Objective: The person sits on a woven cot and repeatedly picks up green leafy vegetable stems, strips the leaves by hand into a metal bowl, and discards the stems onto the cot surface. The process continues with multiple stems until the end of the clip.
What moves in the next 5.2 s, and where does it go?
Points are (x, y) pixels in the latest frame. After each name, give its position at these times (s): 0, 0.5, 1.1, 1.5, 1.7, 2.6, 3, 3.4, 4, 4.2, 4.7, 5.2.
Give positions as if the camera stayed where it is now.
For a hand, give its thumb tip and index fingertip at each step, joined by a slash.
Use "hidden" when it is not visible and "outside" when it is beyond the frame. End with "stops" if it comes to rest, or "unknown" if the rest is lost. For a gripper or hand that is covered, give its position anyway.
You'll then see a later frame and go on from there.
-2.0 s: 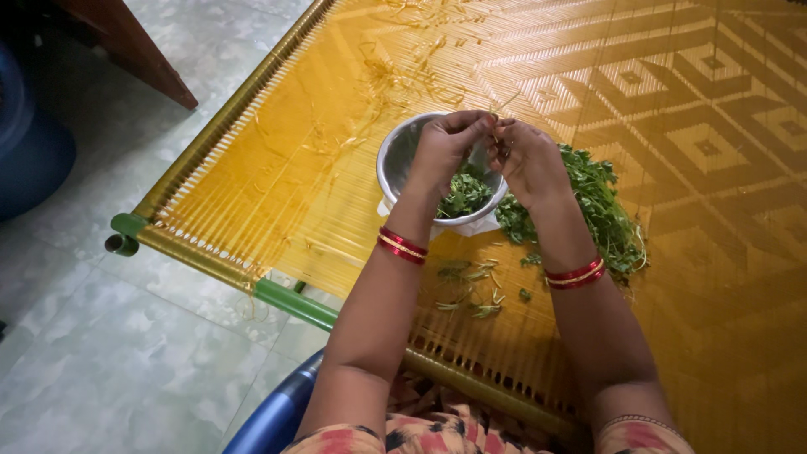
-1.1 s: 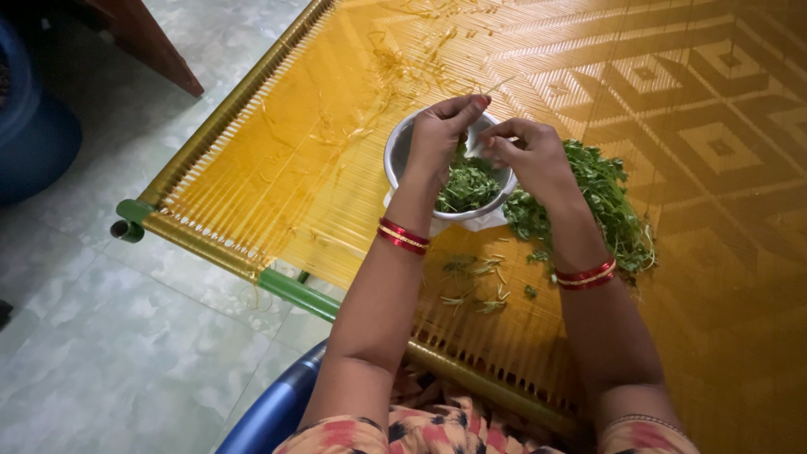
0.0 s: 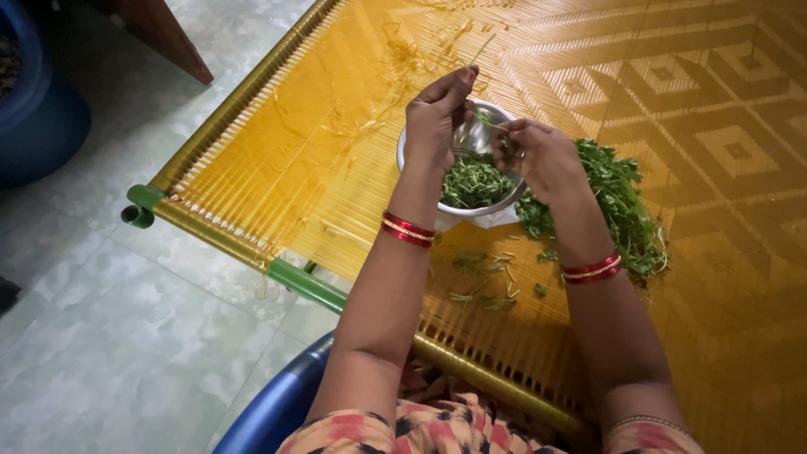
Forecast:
leafy green sprig: (478, 111) (489, 117) (489, 124) (493, 121) (493, 120) (498, 120) (478, 100) (502, 120) (507, 126) (516, 136) stops
left hand: (468, 75)/(472, 70) (492, 87)/(492, 84) (490, 92)/(496, 90) (499, 97)/(503, 94) (492, 89)/(496, 91) (500, 94)/(499, 98) (479, 82)/(484, 80) (507, 105)/(511, 105) (489, 93)/(495, 91) (491, 96)/(497, 94) (506, 109)/(510, 113) (509, 122)/(513, 117)
right hand: (517, 132)/(503, 129) (502, 140)/(500, 140) (519, 130)/(509, 132) (504, 133)/(500, 138) (508, 134)/(503, 138) (516, 131)/(509, 129) (521, 132)/(520, 131) (520, 127)/(514, 131) (519, 126)/(518, 132) (537, 117)/(522, 128) (523, 122)/(515, 124) (523, 122)/(513, 130)

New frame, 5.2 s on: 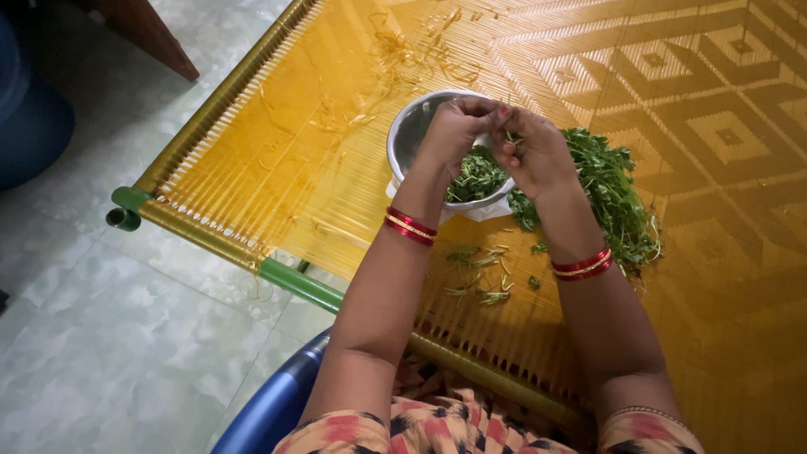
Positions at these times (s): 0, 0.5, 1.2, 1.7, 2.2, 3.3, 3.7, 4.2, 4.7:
leafy green sprig: hidden hidden hidden hidden hidden hidden (621, 184) (636, 132) (655, 107)
left hand: (501, 114)/(504, 108) (501, 148)/(493, 149) (633, 278)/(626, 278) outside outside (605, 265)/(604, 269) (631, 165)/(632, 163) (674, 73)/(676, 72) (666, 25)/(645, 59)
right hand: (515, 113)/(504, 121) (499, 123)/(489, 123) (693, 93)/(668, 101) (751, 102)/(730, 104) (723, 113)/(702, 117) (687, 112)/(672, 115) (669, 117)/(654, 120) (636, 151)/(618, 140) (610, 185)/(615, 155)

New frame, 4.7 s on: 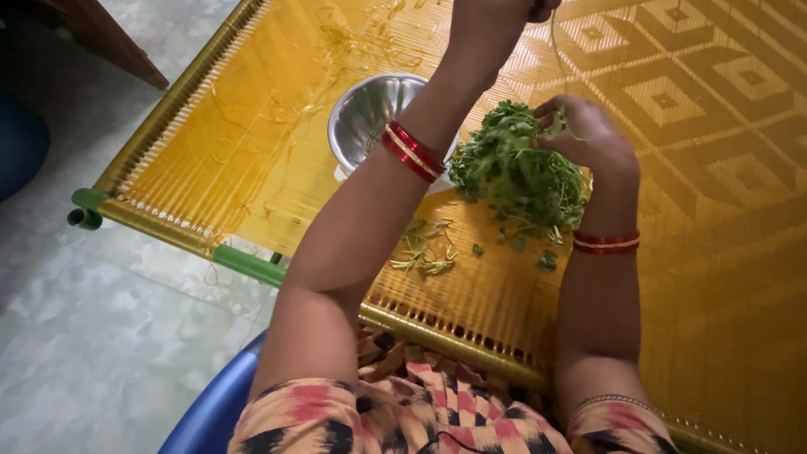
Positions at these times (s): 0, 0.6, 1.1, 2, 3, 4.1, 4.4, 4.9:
leafy green sprig: (559, 63) (486, 72) (431, 87) (394, 86) (404, 81) (402, 74) (403, 76) (396, 72)
left hand: outside/(539, 14) outside (430, 65)/(439, 65) (381, 25)/(390, 23) (384, 33)/(394, 32) (385, 28)/(393, 28) stops
right hand: (532, 146)/(535, 117) (494, 78)/(485, 88) (440, 82)/(430, 94) (405, 103)/(402, 105) (421, 81)/(407, 81) (404, 91)/(401, 94) (406, 92)/(402, 95) (404, 85)/(403, 88)

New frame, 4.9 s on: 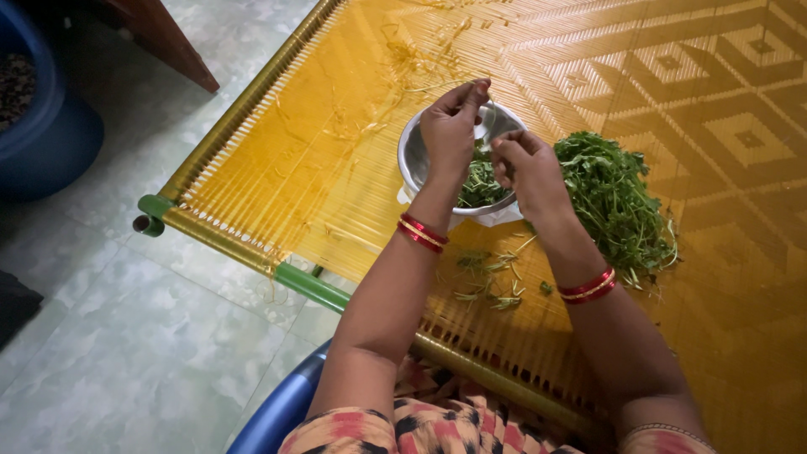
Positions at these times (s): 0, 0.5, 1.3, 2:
right hand: (498, 139)/(496, 141) (488, 147)/(488, 148) (504, 140)/(500, 140) (510, 119)/(497, 124)

